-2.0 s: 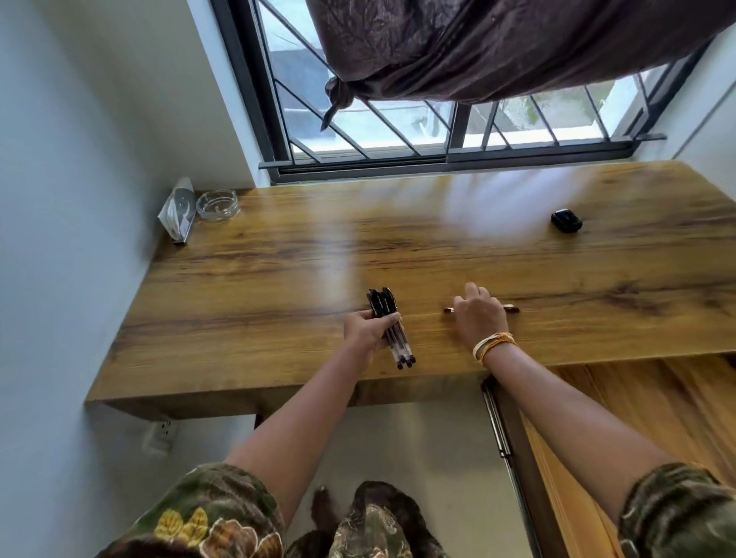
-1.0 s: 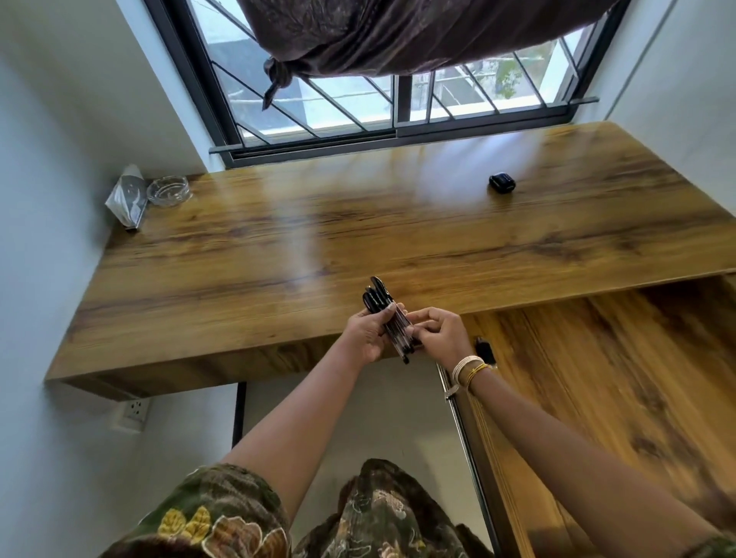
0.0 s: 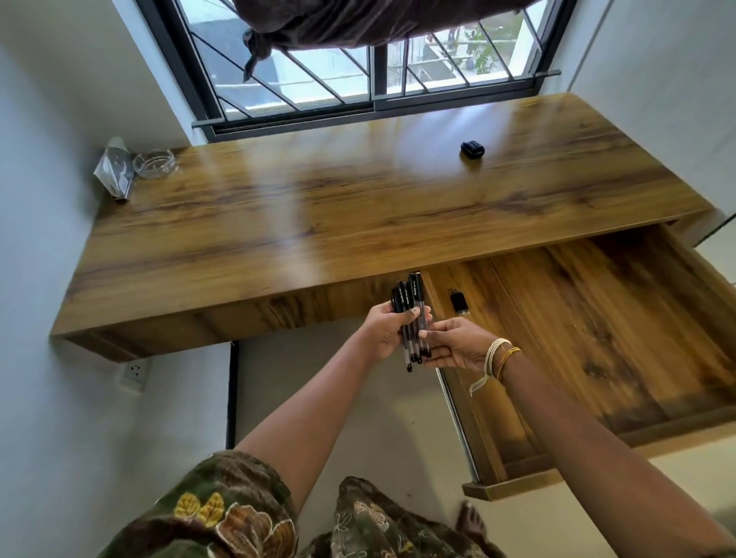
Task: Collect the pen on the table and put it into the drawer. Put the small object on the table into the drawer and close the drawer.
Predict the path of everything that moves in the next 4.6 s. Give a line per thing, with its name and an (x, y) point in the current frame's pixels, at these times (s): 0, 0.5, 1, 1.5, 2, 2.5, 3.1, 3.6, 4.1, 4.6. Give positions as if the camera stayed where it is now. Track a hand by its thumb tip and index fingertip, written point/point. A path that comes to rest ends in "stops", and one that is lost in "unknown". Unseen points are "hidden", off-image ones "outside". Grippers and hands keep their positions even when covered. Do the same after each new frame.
bunch of black pens: (411, 321) (490, 344) (478, 363) (476, 362) (478, 364) (477, 364) (478, 366) (478, 364) stops
left hand: (421, 314)/(427, 312) (510, 338)/(508, 334) (495, 356)/(479, 355) (477, 357)/(464, 347) (473, 357)/(470, 353) (474, 355)/(472, 351) (478, 357)/(475, 353) (479, 354)/(472, 350) (474, 296)/(462, 287) (364, 257)/(350, 245)
right hand: (422, 337)/(416, 340) (509, 372)/(505, 374) (499, 384)/(497, 381) (493, 369)/(502, 386) (502, 371)/(508, 367) (496, 373)/(504, 365) (502, 374)/(509, 374) (504, 364)/(512, 366) (490, 311)/(494, 315) (397, 263)/(395, 246)

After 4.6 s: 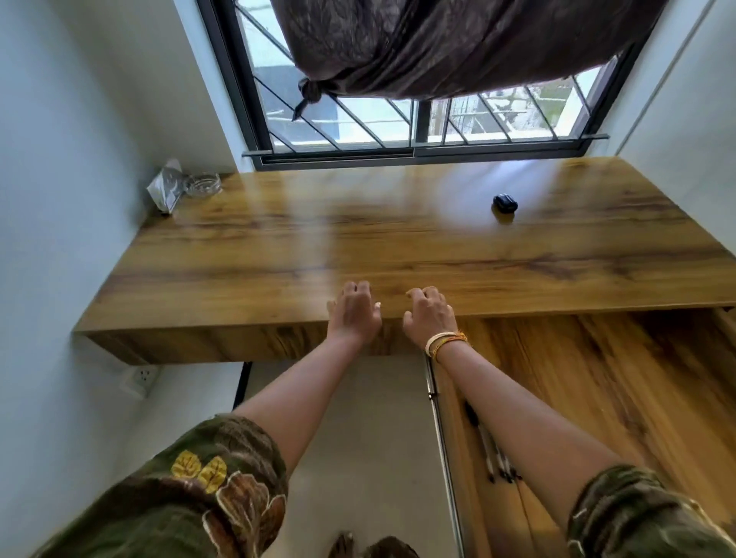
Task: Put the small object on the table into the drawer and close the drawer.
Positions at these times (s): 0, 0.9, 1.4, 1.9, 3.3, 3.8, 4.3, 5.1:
small black case: (505, 204) (505, 204) (506, 199) (484, 213) (536, 423) (532, 518) (517, 516) (534, 530)
left hand: (375, 301)/(363, 287) (416, 230)/(404, 221) (430, 228)/(417, 213) (428, 227)/(417, 211) (476, 428)/(448, 383) (478, 500)/(455, 433) (481, 505)/(453, 434) (491, 540)/(456, 495)
right hand: (408, 312)/(410, 294) (444, 235)/(453, 223) (479, 210)/(494, 199) (476, 214)/(485, 206) (532, 433)/(538, 422) (542, 521)/(539, 516) (539, 522)/(538, 499) outside

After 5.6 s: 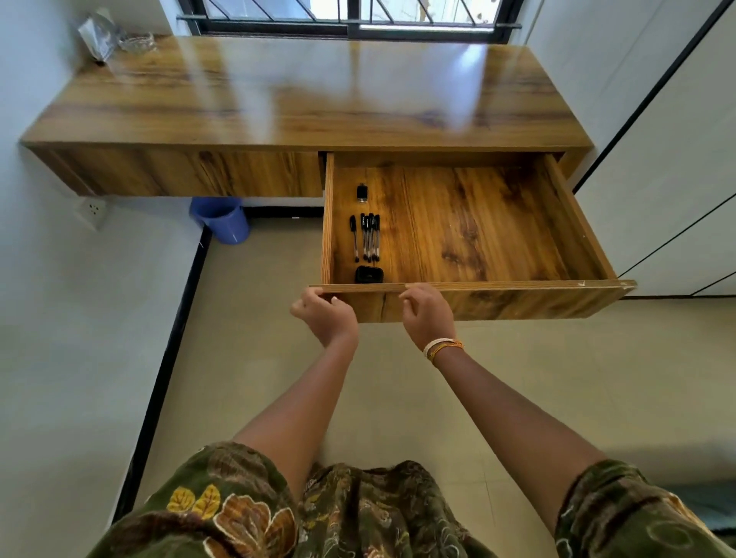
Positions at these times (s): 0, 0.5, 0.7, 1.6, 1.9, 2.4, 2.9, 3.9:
wooden drawer: (458, 230) (458, 230) (458, 225) (447, 186) (443, 175) (452, 170) stops
left hand: (336, 299)/(324, 293) (378, 284)/(365, 294) (377, 277)/(370, 288) (371, 186)/(369, 200) (371, 168)/(367, 177) (373, 138)/(365, 157) (365, 157)/(339, 164) (345, 84)/(326, 33)
right hand: (410, 300)/(404, 294) (440, 277)/(440, 285) (437, 269)/(438, 276) (423, 183)/(423, 193) (418, 162)/(419, 171) (415, 133)/(420, 153) (413, 140)/(417, 157) (382, 91)/(401, 54)

